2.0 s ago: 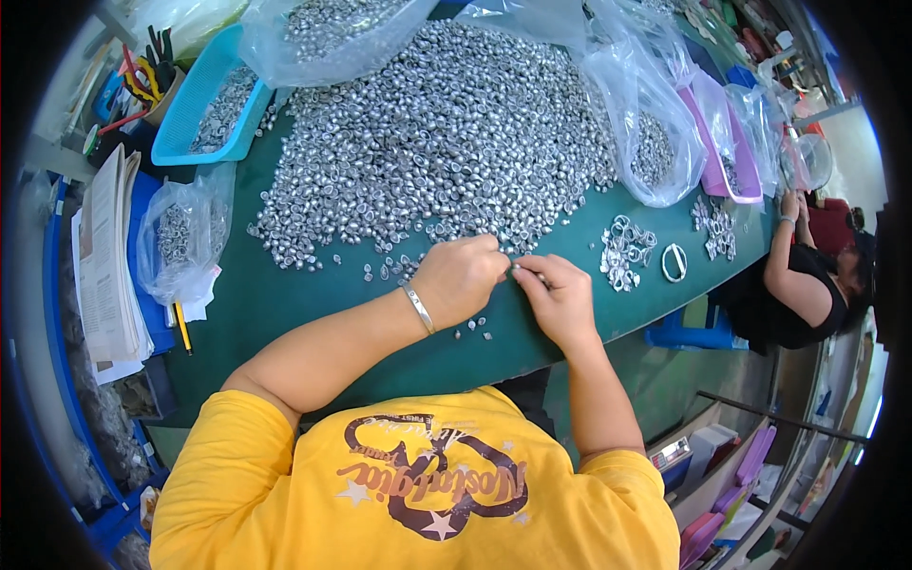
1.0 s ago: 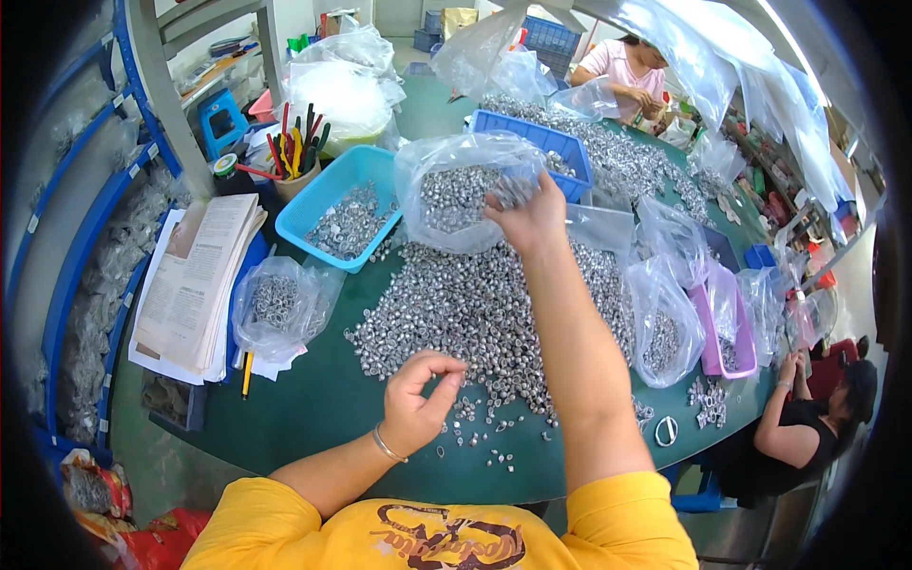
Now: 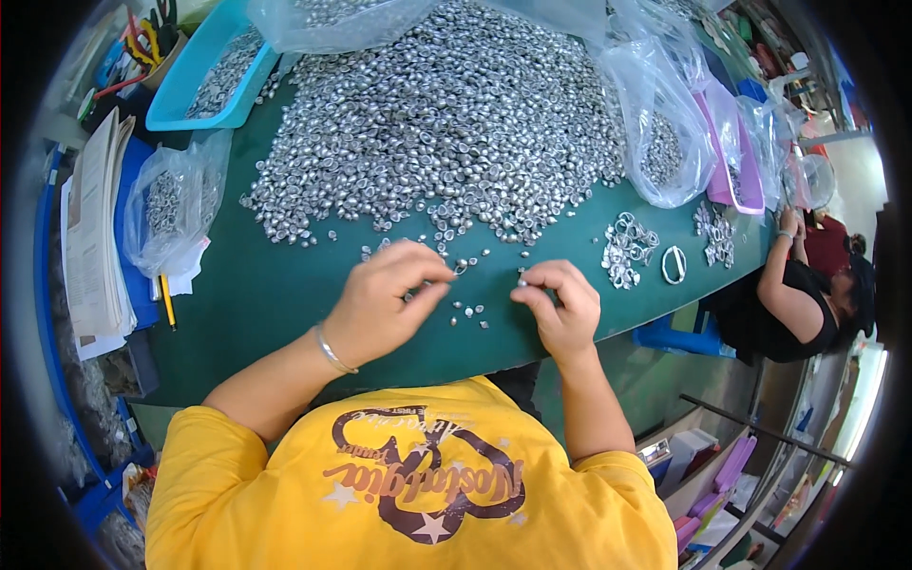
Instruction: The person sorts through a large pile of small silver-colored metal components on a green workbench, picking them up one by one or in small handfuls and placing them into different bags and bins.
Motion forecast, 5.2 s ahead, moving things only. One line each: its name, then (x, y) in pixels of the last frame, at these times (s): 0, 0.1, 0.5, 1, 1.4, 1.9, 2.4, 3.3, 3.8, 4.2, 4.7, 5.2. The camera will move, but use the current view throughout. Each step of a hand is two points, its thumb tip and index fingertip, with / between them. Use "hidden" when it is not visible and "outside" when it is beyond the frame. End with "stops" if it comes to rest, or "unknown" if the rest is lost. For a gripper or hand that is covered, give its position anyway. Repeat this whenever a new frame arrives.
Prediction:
small silver metal cap: (522, 282) (511, 300) (496, 301) (477, 302) hidden hidden hidden hidden hidden hidden hidden hidden
left hand: (440, 286)/(445, 277) (469, 301)/(478, 295) (477, 307)/(483, 305) (464, 298)/(471, 300) (418, 277)/(420, 272) (423, 293)/(421, 276) (399, 292)/(399, 281) (407, 228)/(415, 222) (409, 282)/(414, 264) (416, 265)/(416, 256) (392, 239)/(405, 231) (410, 286)/(408, 275)
right hand: (515, 289)/(528, 279) (499, 305)/(515, 293) (478, 312)/(492, 302) (477, 306)/(482, 295) (499, 277)/(501, 273) (510, 261)/(504, 245) (590, 251)/(581, 244) (569, 254)/(555, 221) (508, 251)/(506, 240) (488, 247)/(486, 233) (526, 237)/(525, 236) (554, 225)/(547, 222)

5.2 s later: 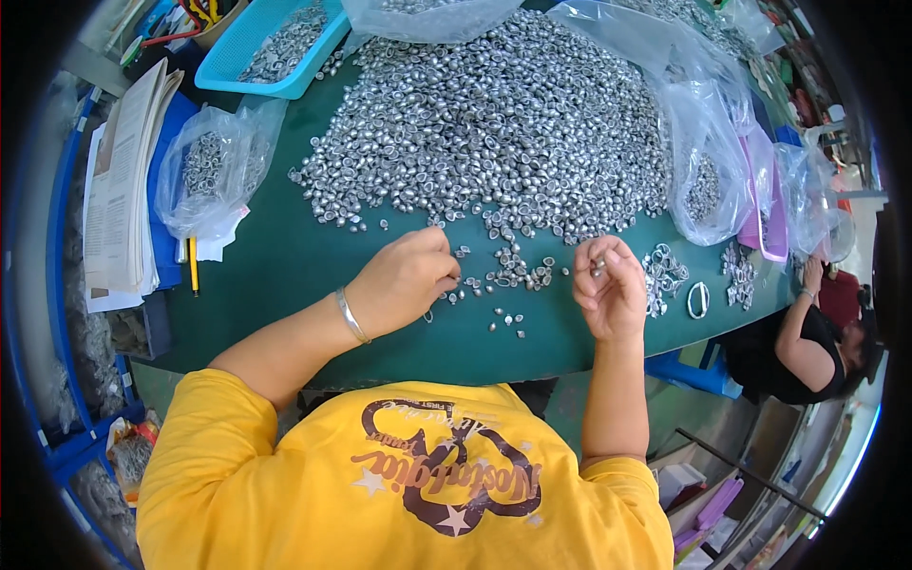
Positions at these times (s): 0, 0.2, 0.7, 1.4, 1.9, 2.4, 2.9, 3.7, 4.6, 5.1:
handful of small silver metal pieces: hidden hidden hidden hidden hidden hidden hidden hidden (438, 262) (360, 255)
left hand: (454, 286)/(454, 274) (464, 285)/(461, 277) (512, 271)/(514, 267) (519, 273)/(521, 263) (495, 216)/(496, 218) (505, 248)/(507, 242) (499, 234)/(501, 238) (501, 251)/(500, 244) (435, 220)/(470, 238) (363, 214)/(380, 209)
right hand: (602, 247)/(597, 244) (557, 256)/(560, 251) (543, 276)/(543, 269) (579, 283)/(575, 283) (548, 288)/(549, 279) (549, 300)/(554, 299) (536, 305)/(538, 300) (541, 280)/(546, 277) (612, 123)/(592, 116) (465, 268)/(453, 236)

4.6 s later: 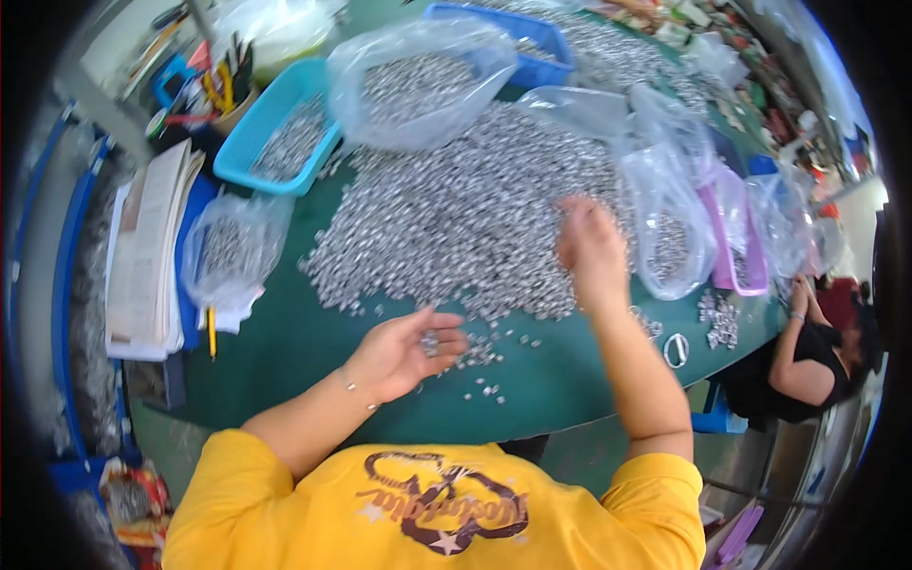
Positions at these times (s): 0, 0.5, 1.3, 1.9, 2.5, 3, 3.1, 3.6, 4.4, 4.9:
handful of small silver metal pieces: (429, 342) (362, 336) (368, 333) (376, 335) (332, 325) (333, 310) (333, 307) (343, 308) (358, 309) (342, 321)
left hand: (425, 306)/(456, 321) (364, 302)/(378, 298) (370, 298)/(381, 296) (372, 303)/(390, 308) (322, 293)/(335, 293) (344, 295)/(348, 293) (360, 301)/(358, 297) (380, 312)/(379, 304) (377, 308)/(376, 308) (393, 337)/(390, 327)
right hand: (573, 208)/(557, 203) (453, 346)/(441, 320) (457, 299)/(448, 292) (419, 295)/(401, 282) (402, 409)/(380, 363) (458, 263)/(455, 260) (447, 268)/(446, 268) (453, 277)/(442, 276) (421, 302)/(420, 304) (433, 304)/(432, 306)

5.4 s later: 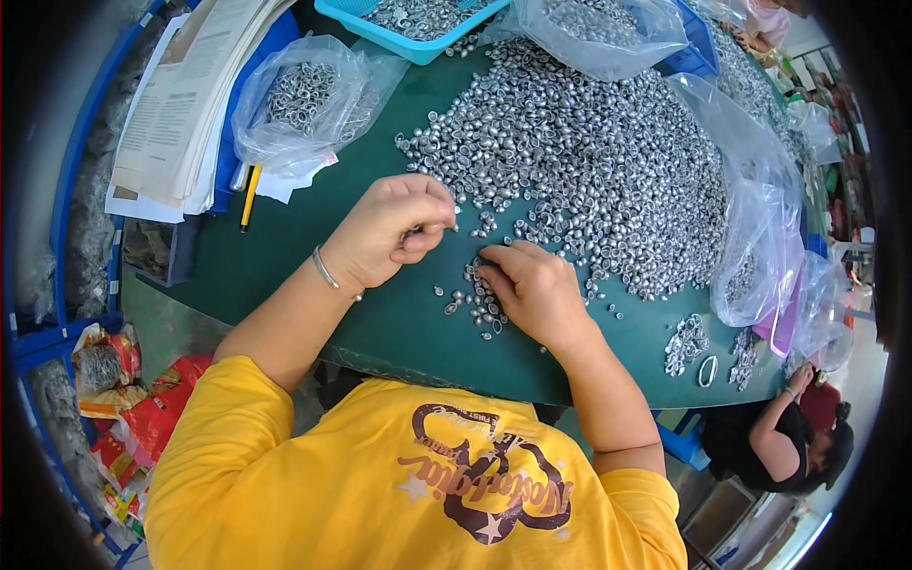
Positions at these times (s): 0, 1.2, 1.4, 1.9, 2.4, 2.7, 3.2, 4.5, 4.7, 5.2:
handful of small silver metal pieces: (412, 232) hidden hidden hidden (433, 267) (438, 259) (446, 248) (428, 223) hidden hidden
left hand: (443, 205)/(443, 216) (483, 353)/(484, 350) (483, 355)/(486, 350) (478, 272)/(484, 264) (458, 240)/(466, 235) (489, 293)/(490, 282) (476, 255)/(478, 247) (453, 230)/(456, 223) (468, 254)/(472, 245) (454, 291)/(458, 281)
right hand: (485, 267)/(488, 261) (529, 323)/(529, 317) (493, 325)/(500, 322) (526, 310)/(524, 301) (575, 276)/(568, 270) (535, 269)/(534, 262) (545, 274)/(543, 274) (548, 265)/(549, 249) (580, 285)/(576, 276) (586, 306)/(588, 305)

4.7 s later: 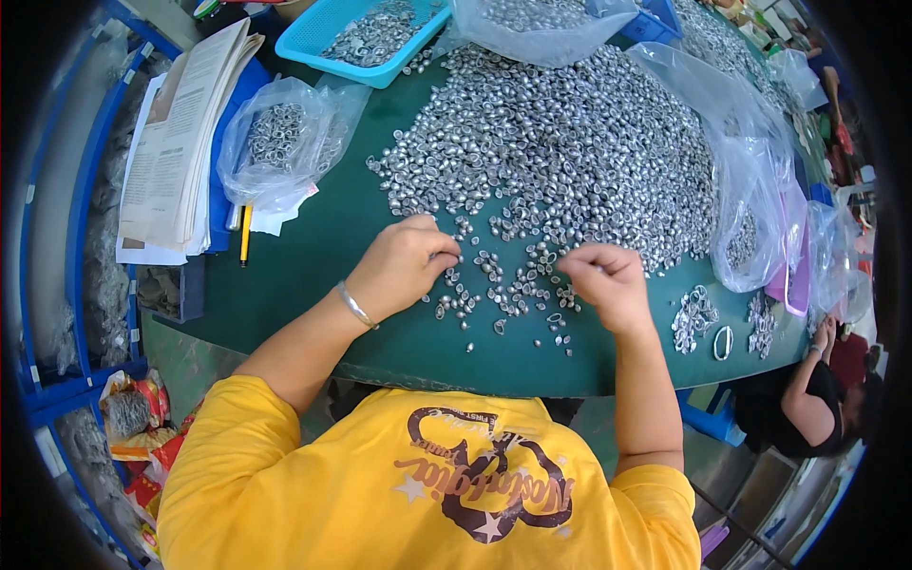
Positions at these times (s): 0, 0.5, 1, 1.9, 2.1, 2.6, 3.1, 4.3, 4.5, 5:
handful of small silver metal pieces: hidden hidden hidden (446, 279) (475, 199) (545, 8) hidden hidden hidden hidden
left hand: (452, 260)/(454, 250) (442, 296)/(444, 286) (444, 302)/(445, 291) (441, 239)/(465, 252) (488, 233)/(529, 240) outside (508, 300)/(526, 238) (506, 241)/(508, 238) (493, 234)/(495, 226) (515, 212)/(511, 208)
right hand: (564, 273)/(559, 265) (569, 293)/(571, 291) (505, 275)/(494, 261) (508, 252)/(509, 252) (467, 270)/(466, 266) (602, 310)/(605, 304) (500, 335)/(524, 274) (551, 230)/(545, 226) (543, 216)/(542, 215) (548, 217)/(544, 215)

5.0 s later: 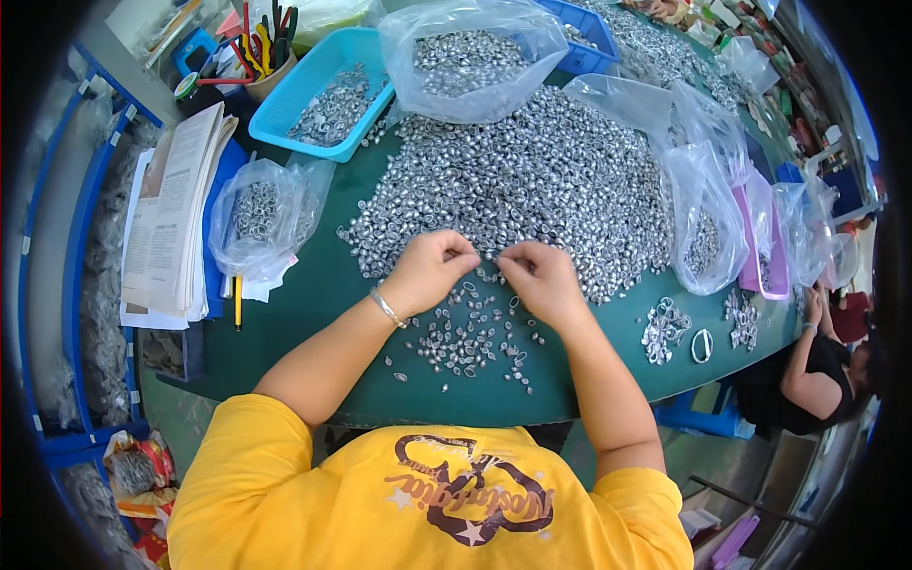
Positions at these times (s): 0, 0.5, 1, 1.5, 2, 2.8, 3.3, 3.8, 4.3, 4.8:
left hand: (475, 262)/(471, 259) (482, 273)/(483, 266) (479, 271)/(480, 280) (480, 281)/(477, 294) (365, 202)/(363, 206) (403, 327)/(402, 317) (411, 332)/(408, 321) (379, 309)/(385, 298) (369, 300)/(378, 289) (399, 318)/(397, 306)
right hand: (506, 262)/(502, 260) (512, 284)/(509, 280) (483, 304)/(487, 288) (486, 304)/(492, 293) (492, 284)/(486, 262) (434, 303)/(430, 296) (452, 304)/(449, 300) (462, 287)/(452, 287) (446, 289)/(437, 286) (424, 301)/(423, 296)

